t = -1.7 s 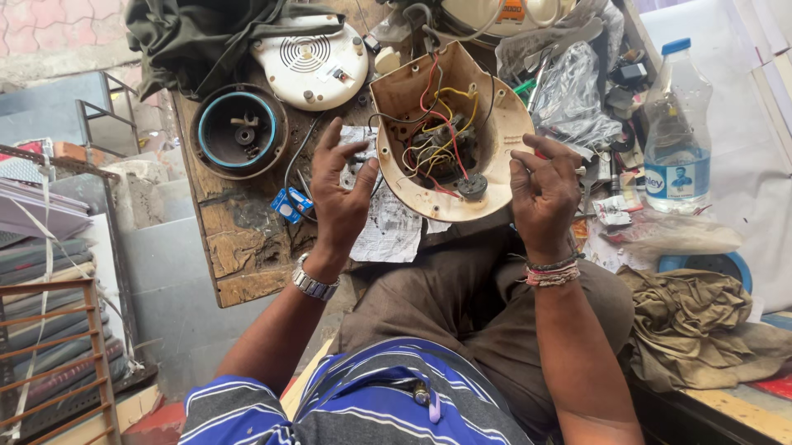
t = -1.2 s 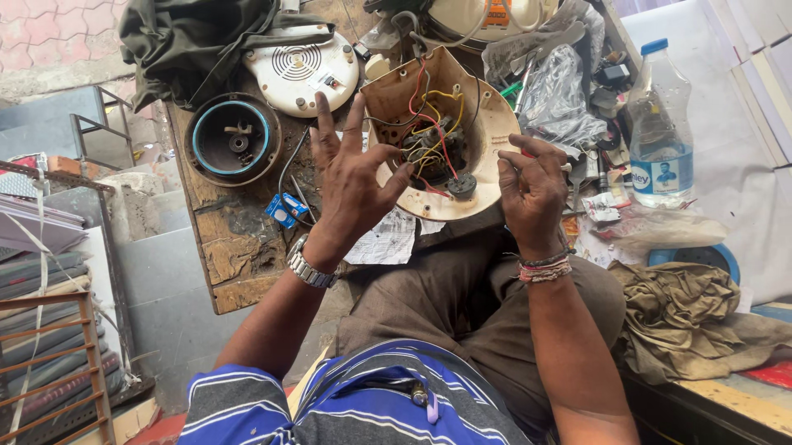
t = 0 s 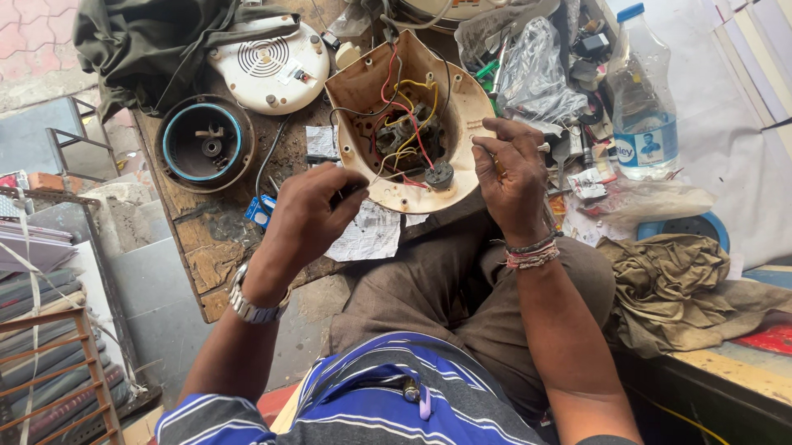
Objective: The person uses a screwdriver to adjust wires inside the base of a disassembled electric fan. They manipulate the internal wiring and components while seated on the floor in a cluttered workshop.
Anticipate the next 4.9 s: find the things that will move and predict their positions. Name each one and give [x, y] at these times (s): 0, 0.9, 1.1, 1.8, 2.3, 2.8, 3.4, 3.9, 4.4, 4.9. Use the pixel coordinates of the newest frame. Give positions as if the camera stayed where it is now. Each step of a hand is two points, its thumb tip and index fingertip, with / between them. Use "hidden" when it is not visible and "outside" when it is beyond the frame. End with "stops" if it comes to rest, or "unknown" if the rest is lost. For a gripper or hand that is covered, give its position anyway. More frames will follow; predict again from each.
thin black wire: [356, 114] [368, 114] [371, 114] [353, 115] [297, 79] [325, 77] [331, 74] [328, 72] [322, 89] [305, 94]
left hand: [364, 196]/[362, 186] [395, 117]/[392, 110] [359, 99]/[357, 86] [328, 124]/[331, 121] [224, 58]/[229, 51] [275, 101]/[280, 75] [279, 112]/[281, 70] [276, 116]/[277, 65] [289, 99]/[285, 95] [251, 101]/[267, 127]

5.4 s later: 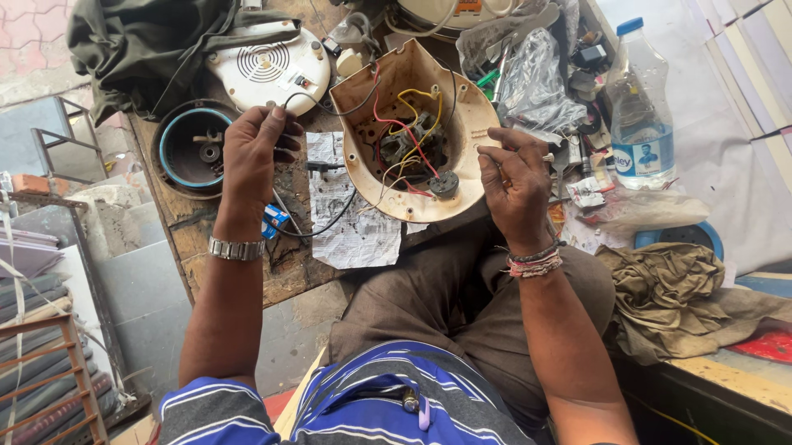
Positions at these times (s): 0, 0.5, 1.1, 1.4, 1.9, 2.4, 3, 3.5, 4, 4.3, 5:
beige plastic motor housing with wiring: [416, 133] [416, 134] [417, 131] [417, 133] [417, 131] [414, 138] [407, 135] [410, 136] [410, 136] [409, 139] [403, 161]
thin black wire: [324, 108] [348, 123] stops
left hand: [279, 109]/[292, 119] [320, 119]/[312, 118] [391, 172]/[386, 160] [412, 197]/[413, 194] [413, 194]/[418, 198] [404, 162]/[404, 152] [420, 170]/[415, 160] [414, 156]/[416, 143] [423, 164]/[420, 153] [417, 167]/[411, 160] [393, 213]/[396, 206]
right hand: [481, 158]/[481, 150] [481, 157]/[481, 149] [482, 157]/[482, 149] [482, 157]/[483, 149] [482, 158]/[482, 149] [470, 160]/[472, 148] [438, 148]/[455, 141] [447, 161]/[451, 147] [448, 164]/[450, 148] [487, 147]/[503, 112] [476, 186]/[483, 142]

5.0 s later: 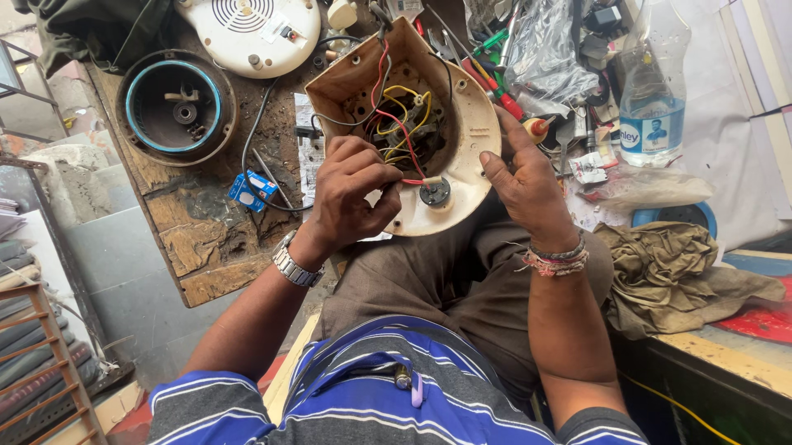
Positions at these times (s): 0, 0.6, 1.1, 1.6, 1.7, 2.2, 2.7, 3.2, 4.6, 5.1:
beige plastic motor housing with wiring: [403, 129] [416, 115] [419, 109] stops
left hand: [395, 186]/[398, 179] [425, 158]/[431, 132] [418, 144]/[414, 134] [432, 148]/[440, 138] [432, 151]/[440, 140] [433, 160]/[447, 150] [447, 152]/[446, 151] [401, 86]/[405, 75] [460, 145]/[466, 131] [434, 160]/[443, 151]
right hand: [482, 157]/[491, 108] [488, 138]/[495, 96] [492, 131]/[500, 92] [493, 130]/[504, 91] [493, 129]/[503, 91] [491, 130]/[503, 91] [497, 125]/[510, 88] [496, 124]/[499, 93] stops

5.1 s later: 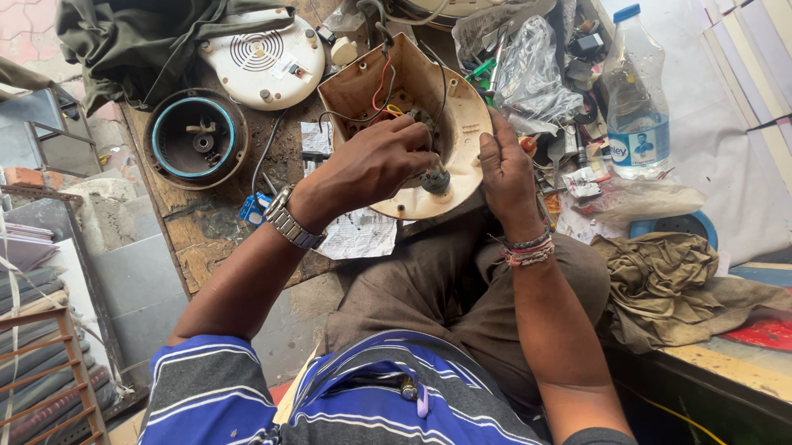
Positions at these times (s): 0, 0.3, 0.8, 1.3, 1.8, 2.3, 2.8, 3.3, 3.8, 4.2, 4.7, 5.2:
left hand: [424, 170]/[433, 162] [424, 171]/[422, 170] [437, 175]/[424, 177] [447, 185]/[429, 184] [415, 135]/[420, 129] [367, 118]/[359, 111] [375, 154]/[369, 151] [378, 159]/[370, 155] [351, 139]/[348, 146] [351, 136]/[339, 138] [347, 120]/[339, 115] [408, 176]/[411, 165]

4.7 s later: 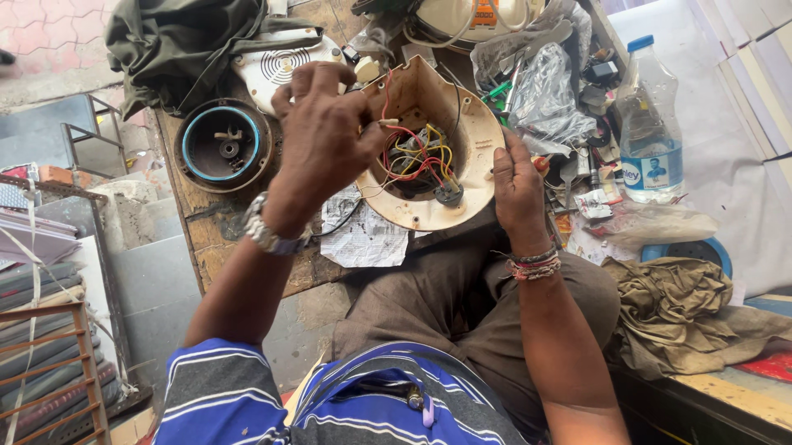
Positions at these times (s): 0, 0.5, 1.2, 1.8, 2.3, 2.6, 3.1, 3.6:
left hand: [372, 130]/[364, 125] [428, 186]/[432, 176] [438, 192]/[436, 176] [439, 193]/[440, 178] [438, 191]/[443, 177] [441, 194]/[446, 183] [435, 166]/[437, 158] [433, 158]/[441, 155]
right hand: [498, 151]/[499, 129] [501, 151]/[502, 128] [501, 150]/[503, 126] [501, 151]/[502, 127] [470, 175]/[505, 134] [482, 173]/[512, 133] stops

